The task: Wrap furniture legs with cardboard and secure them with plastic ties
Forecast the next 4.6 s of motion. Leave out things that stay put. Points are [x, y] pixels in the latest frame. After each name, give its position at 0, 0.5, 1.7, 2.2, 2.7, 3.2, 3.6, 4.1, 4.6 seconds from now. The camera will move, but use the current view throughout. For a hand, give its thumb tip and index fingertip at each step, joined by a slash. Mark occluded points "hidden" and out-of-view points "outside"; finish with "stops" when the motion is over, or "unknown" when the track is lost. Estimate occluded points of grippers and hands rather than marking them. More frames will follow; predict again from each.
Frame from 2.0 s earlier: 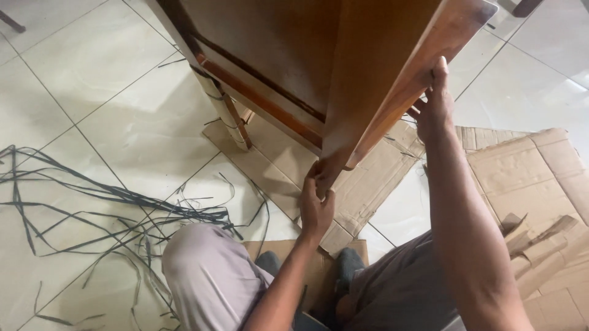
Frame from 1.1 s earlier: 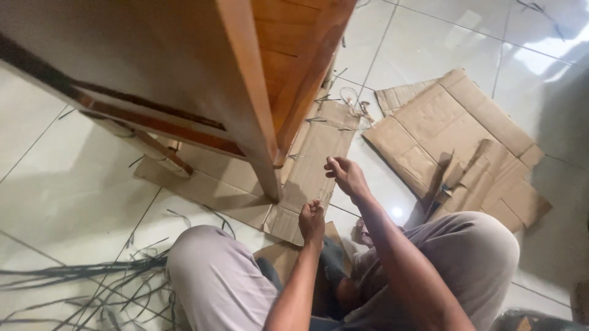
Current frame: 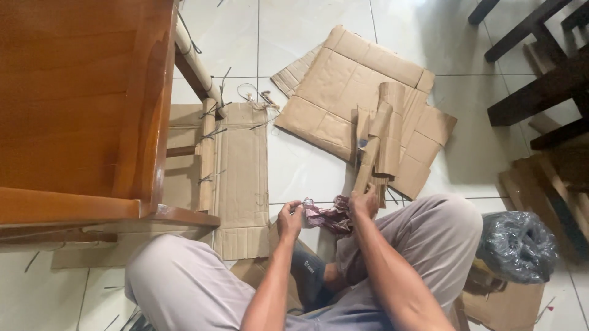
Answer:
plain cardboard sleeve: [391, 127] [391, 127] [266, 162] [212, 212] [122, 273] [121, 264] [138, 248] stops
narrow rolled cardboard piece: [371, 152] [316, 147] stops
cardboard piece with blue tape: [362, 143] [363, 149] [339, 152] stops
left hand: [300, 207]/[299, 202] [305, 210]/[304, 205] [280, 182]/[272, 166] [234, 218]/[233, 210] [175, 251]/[174, 244] [192, 223]/[141, 215] [193, 221]/[163, 210] [190, 220]/[166, 212] [194, 220]/[170, 214]
right hand: [352, 193]/[367, 184] [360, 175]/[368, 173] [327, 198]/[323, 196] [249, 208]/[254, 185] [180, 247]/[180, 208] [183, 234]/[178, 210] [190, 234]/[194, 210] [185, 231]/[187, 217] [189, 229]/[193, 221]

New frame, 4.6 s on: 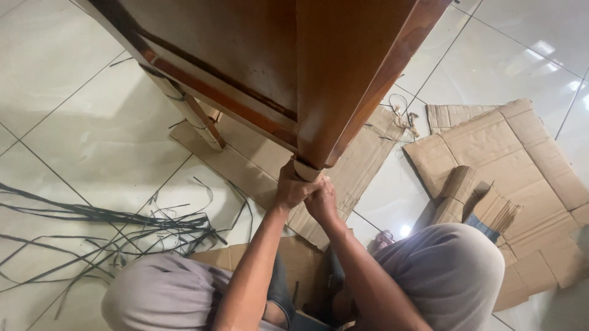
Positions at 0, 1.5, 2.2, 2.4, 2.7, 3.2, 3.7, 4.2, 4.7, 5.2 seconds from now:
left hand: [327, 183]/[314, 166] [321, 180]/[314, 159] [317, 174]/[301, 153] [323, 175]/[299, 154] [319, 176]/[305, 156] [297, 156]/[308, 151] [293, 153]/[300, 149] [294, 157]/[301, 149] [291, 155]/[298, 147] [326, 176]/[302, 153]
right hand: [305, 186]/[310, 182] [307, 178]/[322, 157] [305, 176]/[319, 159] [298, 178]/[318, 158] [300, 174]/[326, 155] [306, 178]/[325, 162] [305, 177]/[318, 163] [303, 180]/[320, 163] [299, 179]/[314, 179] [304, 176]/[325, 155]

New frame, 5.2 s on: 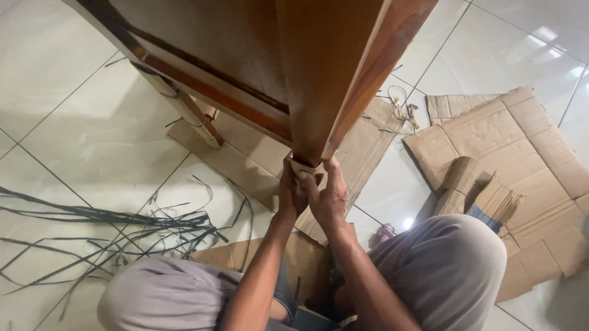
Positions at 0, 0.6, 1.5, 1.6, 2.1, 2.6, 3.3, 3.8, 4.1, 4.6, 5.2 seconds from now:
black plastic tie: hidden hidden hidden hidden hidden hidden hidden hidden hidden [207, 234] [239, 226]
left hand: [323, 174]/[299, 151] [290, 148]/[303, 149] [296, 156]/[301, 152] [296, 155]/[301, 152] [314, 171]/[311, 157] [312, 189]/[304, 148] [260, 195]/[258, 180] [238, 232]/[236, 223] [244, 248]/[245, 235] [226, 246]/[215, 236] [240, 230]/[236, 225]
right hand: [300, 174]/[321, 153] [305, 174]/[311, 159] [303, 170]/[311, 162] [302, 171]/[312, 163] [302, 175]/[312, 157] [300, 183]/[317, 156] [299, 215]/[313, 207] [269, 237]/[275, 229] [267, 235]/[272, 229] [269, 241]/[274, 236] [250, 217]/[250, 218]

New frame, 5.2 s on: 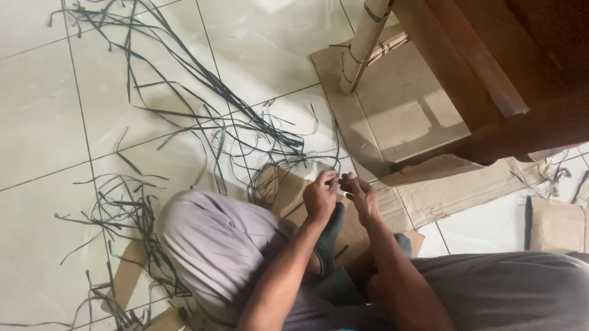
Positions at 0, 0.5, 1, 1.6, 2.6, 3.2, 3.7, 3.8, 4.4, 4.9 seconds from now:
plain cardboard sleeve: [428, 169] [428, 169] [428, 169] [428, 169] [438, 154] [434, 154] [436, 156] [436, 159] [448, 152] [434, 149]
black plastic tie: [335, 177] [346, 176] [336, 191] [361, 172] [435, 178] [449, 178] [452, 202] [450, 205] [451, 196] [454, 202]
left hand: [334, 180]/[335, 174] [341, 189]/[343, 184] [323, 161]/[323, 160] [360, 165]/[358, 163] [421, 150]/[431, 141] [436, 165]/[447, 144] [451, 173]/[446, 130] [443, 164]/[442, 130] [457, 170]/[438, 117] [451, 169]/[451, 142]
right hand: [349, 174]/[344, 176] [349, 180]/[349, 183] [349, 201]/[351, 200] [372, 183]/[368, 184] [429, 154]/[446, 169] [431, 164]/[449, 165] [457, 170]/[462, 153] [447, 169]/[457, 150] [447, 156]/[475, 139] [448, 175]/[456, 166]

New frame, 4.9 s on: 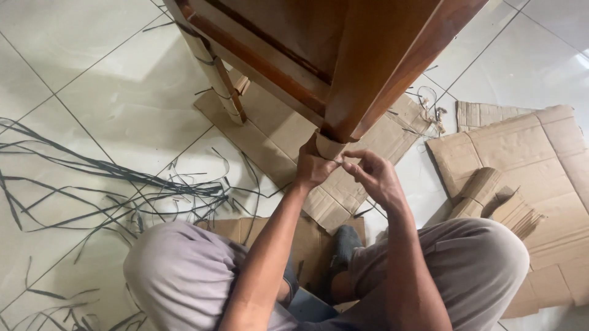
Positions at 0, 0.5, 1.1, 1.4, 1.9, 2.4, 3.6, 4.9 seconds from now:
black plastic tie: [361, 188] [412, 185] [315, 129] [334, 174] [318, 157] [316, 148] [329, 163] [332, 168]
left hand: [348, 160]/[337, 138] [352, 157]/[341, 141] [326, 139]/[334, 133] [321, 133]/[334, 131] [315, 136]/[326, 124] [315, 142]/[318, 140] [326, 155]/[324, 157] [334, 164]/[331, 165]
right hand: [345, 168]/[351, 156] [444, 153]/[438, 160] [321, 156]/[338, 139] [324, 156]/[336, 148] [322, 155]/[332, 154] [324, 153]/[338, 153] [340, 163]/[341, 156] [330, 175]/[331, 175]

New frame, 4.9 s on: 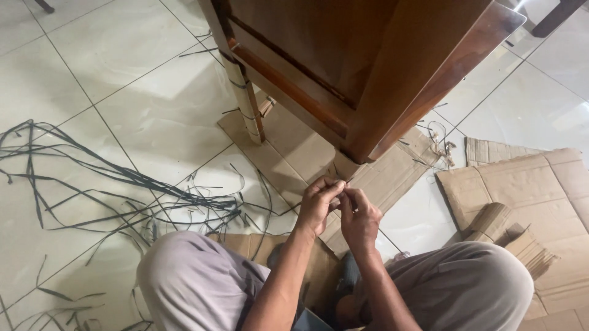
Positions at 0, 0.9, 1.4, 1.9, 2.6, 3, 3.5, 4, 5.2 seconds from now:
black plastic tie: [343, 187] [331, 189] [337, 187] [340, 186] [338, 189] [338, 186] [337, 186] [337, 188] [343, 183]
left hand: [346, 183]/[342, 184] [337, 198]/[340, 192] [333, 195]/[336, 188] [339, 181]/[338, 183] [340, 182]/[338, 187] [337, 181]/[336, 185] [335, 185]/[334, 189] [334, 193]/[334, 196] [341, 181]/[340, 184]
right hand: [341, 194]/[342, 194] [334, 182]/[335, 187] [337, 188]/[339, 189] [340, 201]/[343, 201] [338, 197]/[346, 190] [340, 197]/[341, 189] [344, 199]/[341, 189] [344, 194]/[339, 189] [345, 190]/[346, 192]

